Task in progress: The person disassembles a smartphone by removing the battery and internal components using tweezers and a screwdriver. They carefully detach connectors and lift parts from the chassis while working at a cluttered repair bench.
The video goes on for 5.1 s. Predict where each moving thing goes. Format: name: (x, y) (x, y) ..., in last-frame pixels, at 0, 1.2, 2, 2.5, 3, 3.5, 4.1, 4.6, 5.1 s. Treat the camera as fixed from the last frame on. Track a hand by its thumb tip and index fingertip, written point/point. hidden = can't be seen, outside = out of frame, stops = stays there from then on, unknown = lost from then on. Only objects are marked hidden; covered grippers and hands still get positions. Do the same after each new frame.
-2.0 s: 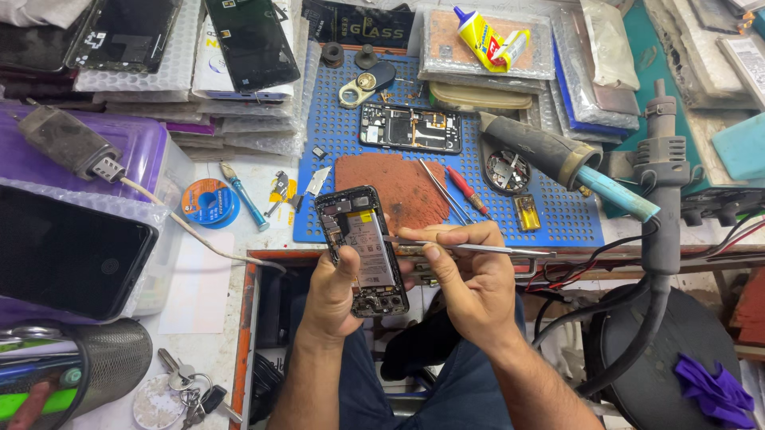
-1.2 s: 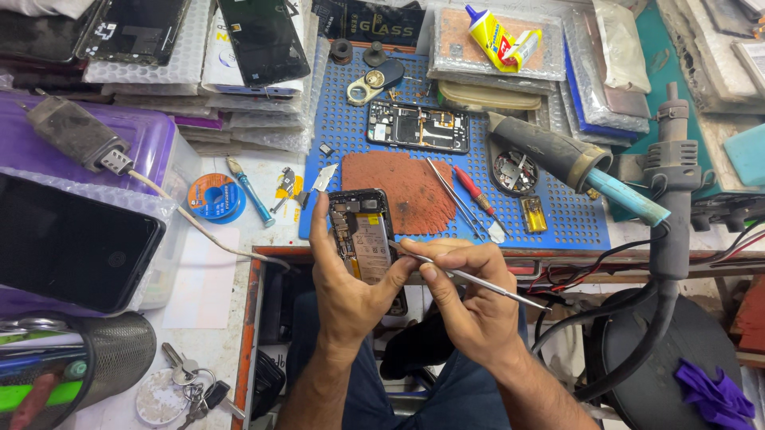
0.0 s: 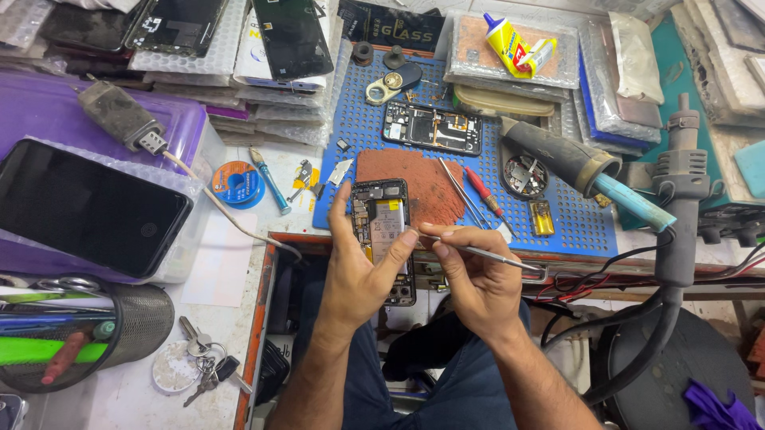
opened smartphone chassis with camera lenses: (384, 242) (360, 232) (372, 243) (437, 317) (432, 315) stops
phone battery with yellow tab: (388, 234) (362, 218) (377, 232) (442, 315) (436, 317) stops
thin metal pry tool: (476, 251) (426, 178) (460, 220) (534, 389) (515, 385) stops
white squeeze bottle with purple nozzle: hidden outside (605, 261) (527, 219) (504, 249) (501, 258) stops
left hand: (411, 235)/(346, 179) (370, 207)/(337, 170) (396, 225)/(358, 173) (471, 340)/(429, 240) stops
right hand: (442, 248)/(448, 236) outside (565, 276)/(617, 205) (548, 222)/(503, 215) (503, 271)/(468, 274) (500, 287)/(470, 283) (494, 292)/(470, 286) (497, 285)/(468, 288) (505, 284)/(468, 290)

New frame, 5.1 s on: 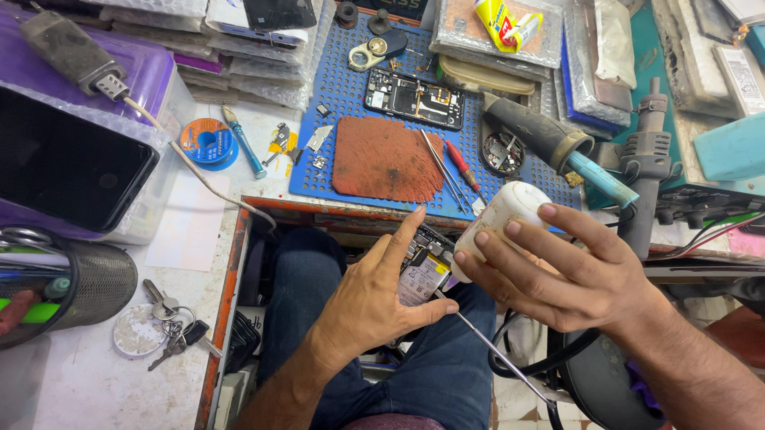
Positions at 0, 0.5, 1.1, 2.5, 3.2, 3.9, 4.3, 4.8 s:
opened smartphone chassis with camera lenses: (417, 282) (416, 291) (399, 295) (374, 277) (392, 224) (380, 230) stops
phone battery with yellow tab: (420, 284) (419, 287) (407, 289) (378, 268) (399, 219) (388, 226) stops
thin metal pry tool: (496, 350) (503, 362) (496, 340) (464, 313) (491, 233) (474, 226) stops
white squeeze bottle with purple nozzle: (500, 228) (501, 221) (394, 195) hidden hidden hidden hidden hidden
left hand: (455, 314)/(419, 203) (452, 315)/(415, 209) (430, 306)/(397, 228) (406, 273)/(376, 207) (349, 183)/(387, 175) (325, 185)/(387, 162) stops
right hand: (496, 255)/(460, 259) (486, 248)/(464, 246) (385, 246)/(396, 152) (466, 311)/(475, 242) (454, 228)/(465, 217) (452, 223)/(457, 218) stops

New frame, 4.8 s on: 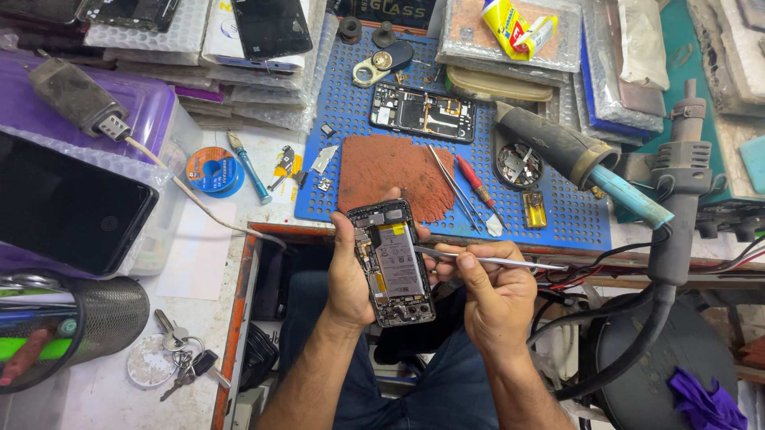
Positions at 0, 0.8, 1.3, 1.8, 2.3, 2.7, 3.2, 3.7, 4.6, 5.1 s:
thin metal pry tool: (491, 260) (490, 258) (487, 256) (486, 255) (484, 254) (485, 254) (484, 252) (489, 258) (485, 257) (517, 285)
left hand: (329, 217)/(396, 189) (330, 216)/(397, 189) (330, 217)/(397, 190) (330, 216)/(396, 189) (331, 217)/(396, 189) (331, 216)/(396, 189) (334, 217)/(398, 190) (344, 216)/(409, 193) stops

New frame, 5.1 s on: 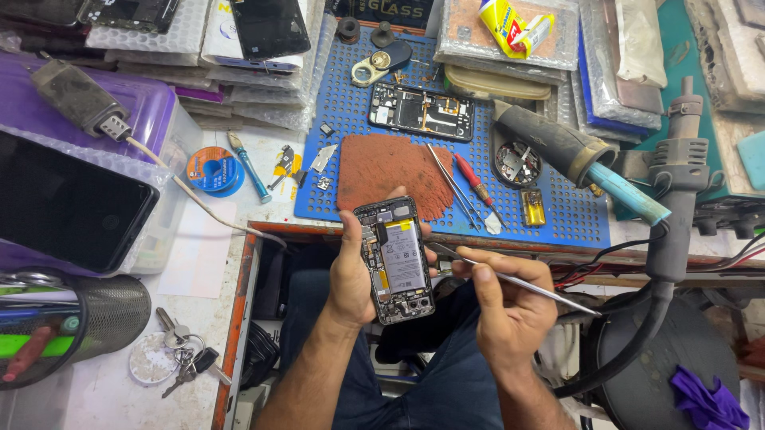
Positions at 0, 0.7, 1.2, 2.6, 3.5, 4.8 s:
thin metal pry tool: (514, 281) (515, 315) (503, 320) (484, 278) (483, 277) (478, 276)
left hand: (342, 215)/(401, 191) (328, 210)/(396, 193) (337, 213)/(401, 196) (344, 212)/(404, 195) (350, 211)/(409, 197) (355, 224)/(397, 199)
right hand: (481, 270)/(492, 260) (467, 307)/(482, 298) (457, 305)/(472, 296) (467, 279)/(467, 272) (465, 276)/(464, 273) (463, 277)/(459, 276)

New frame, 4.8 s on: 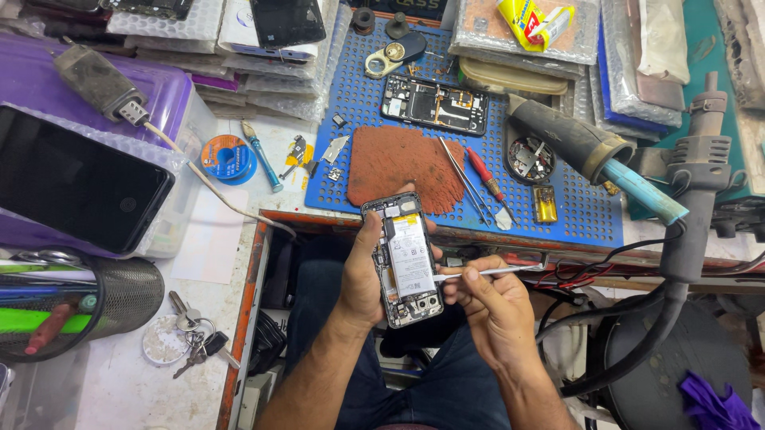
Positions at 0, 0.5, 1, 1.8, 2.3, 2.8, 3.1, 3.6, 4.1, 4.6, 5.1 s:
opened smartphone chassis with camera lenses: (403, 259) (404, 262) (404, 265) (403, 263) (403, 265) (404, 269) (403, 271) (406, 277) (408, 279) stops
phone battery with yellow tab: (410, 254) (413, 259) (411, 258) (413, 259) (414, 263) (419, 264) (425, 263) (431, 268) (442, 273) stops
thin metal pry tool: (489, 271) (491, 264) (493, 275) (443, 291) (424, 300) (435, 299) (454, 299) (480, 297) (492, 286) (500, 279) (501, 283)
left hand: (368, 214)/(410, 191) (388, 234)/(410, 193) (364, 224)/(403, 193) (359, 250)/(390, 199) (359, 250)/(393, 200) (360, 253)/(396, 201) (362, 252)/(396, 201) (363, 253)/(397, 206) (367, 260)/(400, 208) (373, 268)/(396, 210) (403, 259)/(398, 208)
right hand: (474, 271)/(470, 270) (475, 266)/(469, 264) (470, 288)/(466, 266) (419, 304)/(432, 265) (421, 309)/(428, 265) (428, 305)/(435, 258) (438, 303)/(444, 266) (450, 310)/(449, 273) (460, 306)/(453, 274) (470, 299)/(461, 272) (463, 304)/(459, 273)

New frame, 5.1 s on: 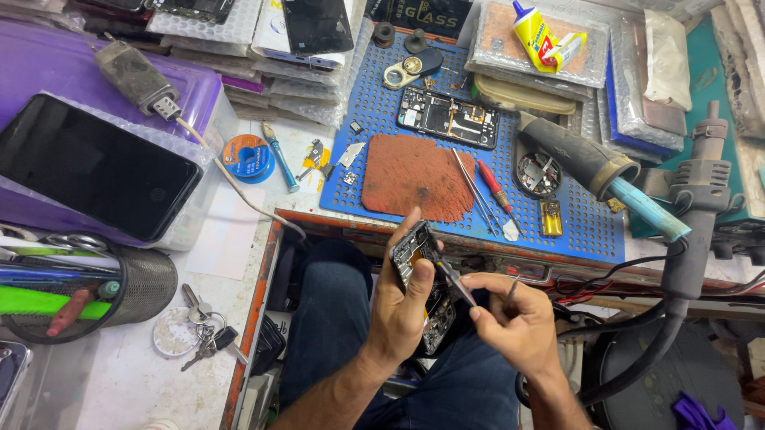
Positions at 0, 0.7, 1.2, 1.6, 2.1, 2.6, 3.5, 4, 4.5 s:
opened smartphone chassis with camera lenses: (424, 288) (424, 289) (424, 296) (425, 301) (420, 297) (416, 299) (398, 274) (400, 271) (399, 284)
phone battery with yellow tab: (453, 279) (457, 279) (457, 287) (447, 293) (460, 299) (468, 222) (372, 96) (307, 4) (316, 21)
thin metal pry tool: (510, 293) (514, 299) (515, 299) (500, 331) (525, 310) (529, 246) (446, 92) (339, 35) (445, 158)
left hand: (420, 263)/(415, 215) (405, 253)/(422, 219) (424, 263)/(424, 228) (419, 256)/(425, 229) (412, 252)/(421, 227) (368, 237)/(410, 223) (354, 203)/(410, 199) (357, 203)/(411, 205) (347, 213)/(413, 211)
right hand: (472, 312)/(469, 282) (484, 314)/(475, 287) (482, 316)/(474, 290) (466, 331)/(470, 299) (489, 325)/(478, 303) (499, 253)/(484, 236) (418, 123)/(401, 119) (323, 41)/(329, 11) (432, 215)/(425, 186)

